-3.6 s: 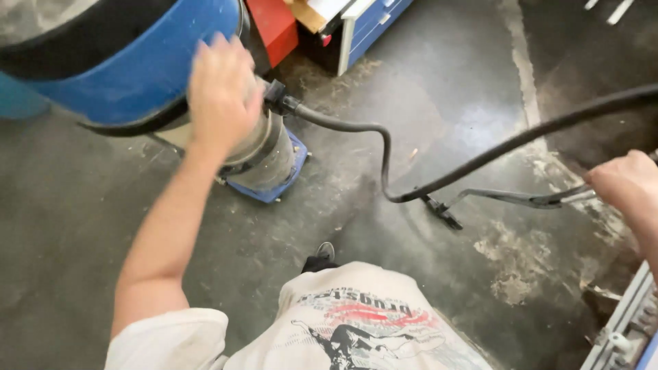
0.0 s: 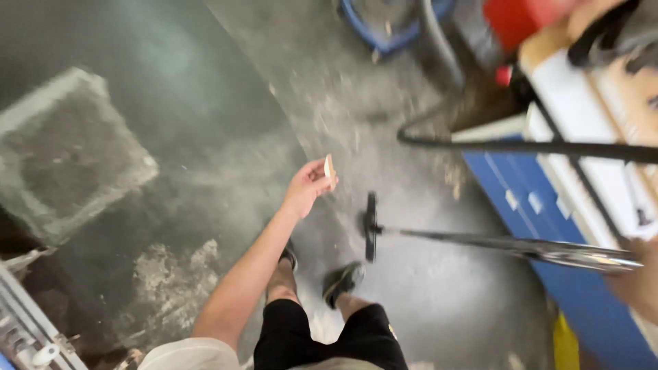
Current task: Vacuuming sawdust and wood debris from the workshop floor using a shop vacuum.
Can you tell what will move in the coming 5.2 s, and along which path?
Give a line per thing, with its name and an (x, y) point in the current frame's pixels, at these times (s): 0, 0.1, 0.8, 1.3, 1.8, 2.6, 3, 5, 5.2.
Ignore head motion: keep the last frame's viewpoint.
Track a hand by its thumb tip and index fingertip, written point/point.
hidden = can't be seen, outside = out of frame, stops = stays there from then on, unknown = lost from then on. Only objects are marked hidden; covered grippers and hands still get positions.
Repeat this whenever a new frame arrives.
metal vacuum wand with floor nozzle and hose: (504, 245) (488, 242) (293, 76) outside outside outside (28, 15) (557, 192) (576, 194)
small white wood scrap: (329, 171) (312, 172) (54, 223) (33, 150) outside hidden hidden hidden hidden
left hand: (331, 182)/(328, 163) (313, 188)/(311, 166) (59, 232)/(45, 206) (28, 137)/(29, 141) outside outside (67, 39)/(73, 35) outside (553, 116)/(549, 102)
right hand: (593, 267)/(611, 250) (592, 264)/(600, 251) (406, 40)/(416, 12) outside outside outside outside/(0, 38) (610, 267)/(621, 259) (627, 257)/(638, 257)

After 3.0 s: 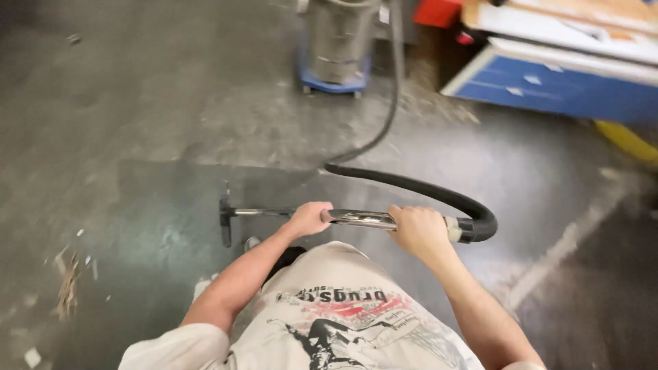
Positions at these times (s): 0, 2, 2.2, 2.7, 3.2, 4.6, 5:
metal vacuum wand with floor nozzle and hose: (339, 217) (579, 65) (590, 58) (616, 94) (651, 125) outside (650, 95)
left hand: (328, 222)/(327, 218) outside (550, 37)/(536, 34) (591, 109)/(589, 104) (654, 127)/(653, 124) outside (654, 95)/(650, 97)
right hand: (395, 231)/(394, 218) (638, 72)/(637, 64) (639, 61)/(643, 57) outside outside outside outside

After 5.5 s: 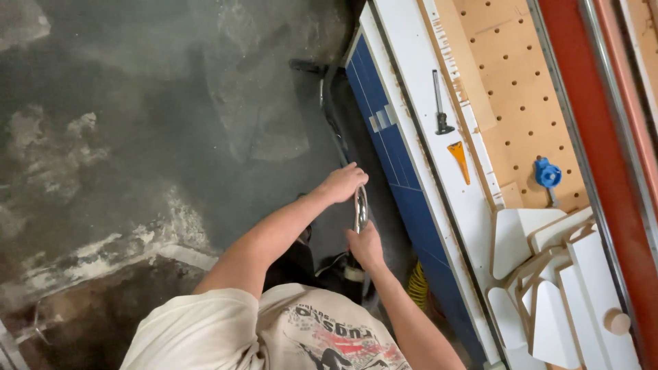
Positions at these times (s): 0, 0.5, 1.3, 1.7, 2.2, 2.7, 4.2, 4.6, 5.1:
metal vacuum wand with floor nozzle and hose: (347, 162) (324, 106) (350, 153) (343, 131) (337, 87) (353, 141) (269, 155) (231, 40) outside
left hand: (365, 184)/(362, 186) (346, 132)/(349, 131) (382, 195)/(378, 195) (363, 159)/(362, 159) (345, 125)/(359, 115) (385, 159)/(374, 159) (297, 163)/(281, 161) (243, 57)/(241, 62) outside
right hand: (350, 233)/(355, 232) (329, 166)/(338, 168) (371, 234)/(378, 236) (350, 198)/(357, 200) (334, 140)/(339, 146) (374, 227)/(379, 223) (286, 213)/(293, 208) (257, 107)/(266, 105) outside

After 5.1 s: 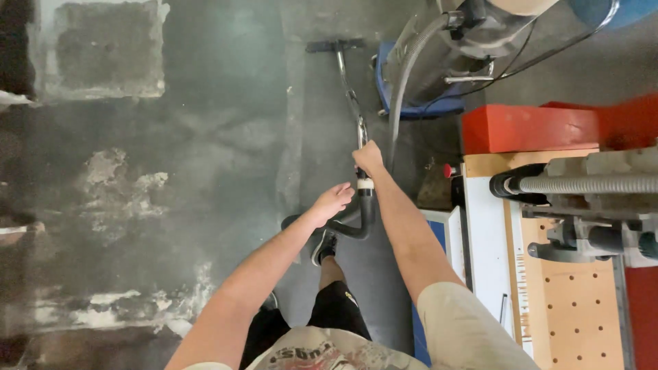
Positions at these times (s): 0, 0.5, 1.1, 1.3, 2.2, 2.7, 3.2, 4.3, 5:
metal vacuum wand with floor nozzle and hose: (356, 108) (334, 163) (277, 358) outside (244, 368) (230, 248) (251, 116) outside outside
left hand: (354, 189)/(347, 183) (325, 219)/(330, 200) outside outside outside (254, 272)/(255, 268) (265, 152)/(279, 140) outside outside
right hand: (357, 157)/(362, 151) (339, 230)/(347, 225) outside outside outside (208, 334)/(227, 333) (245, 179)/(255, 182) outside outside

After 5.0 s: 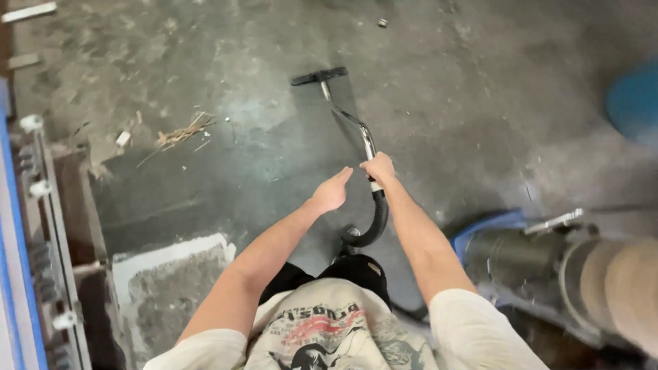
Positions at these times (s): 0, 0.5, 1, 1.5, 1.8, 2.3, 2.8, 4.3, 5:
metal vacuum wand with floor nozzle and hose: (358, 123) (338, 246) outside (376, 345) (413, 263) (478, 145) (532, 55) (396, 316) (402, 249)
left hand: (341, 189)/(350, 169) (344, 281)/(348, 277) outside outside (409, 295)/(402, 294) (475, 177)/(481, 177) (520, 85)/(529, 84) (383, 357)/(388, 355) (399, 282)/(399, 279)
right hand: (362, 168)/(371, 166) (316, 347)/(327, 351) outside outside (379, 340)/(385, 342) (464, 198)/(464, 199) (513, 100)/(512, 102) outside (384, 322)/(391, 329)

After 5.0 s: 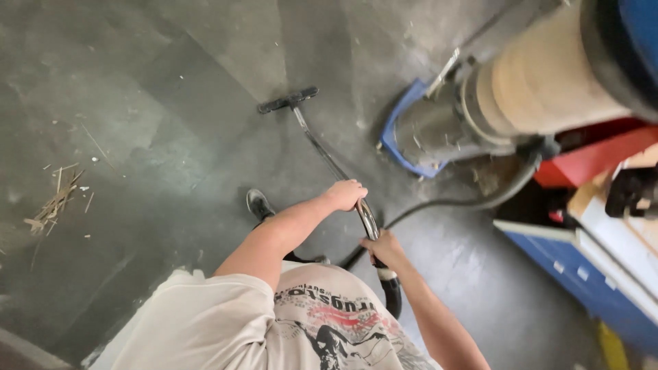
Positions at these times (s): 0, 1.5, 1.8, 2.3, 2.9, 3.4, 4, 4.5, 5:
metal vacuum wand with floor nozzle and hose: (342, 175) outside outside (252, 87) (305, 213) (284, 178) (190, 24) outside outside
left hand: (357, 202)/(356, 200) outside outside (276, 121)/(275, 119) (323, 254)/(326, 257) (306, 211)/(309, 213) (231, 63)/(234, 53) outside outside
right hand: (362, 241)/(370, 243) outside (282, 14)/(283, 15) (280, 158)/(283, 160) (350, 311)/(352, 308) (325, 256)/(325, 252) (232, 76)/(236, 73) outside outside

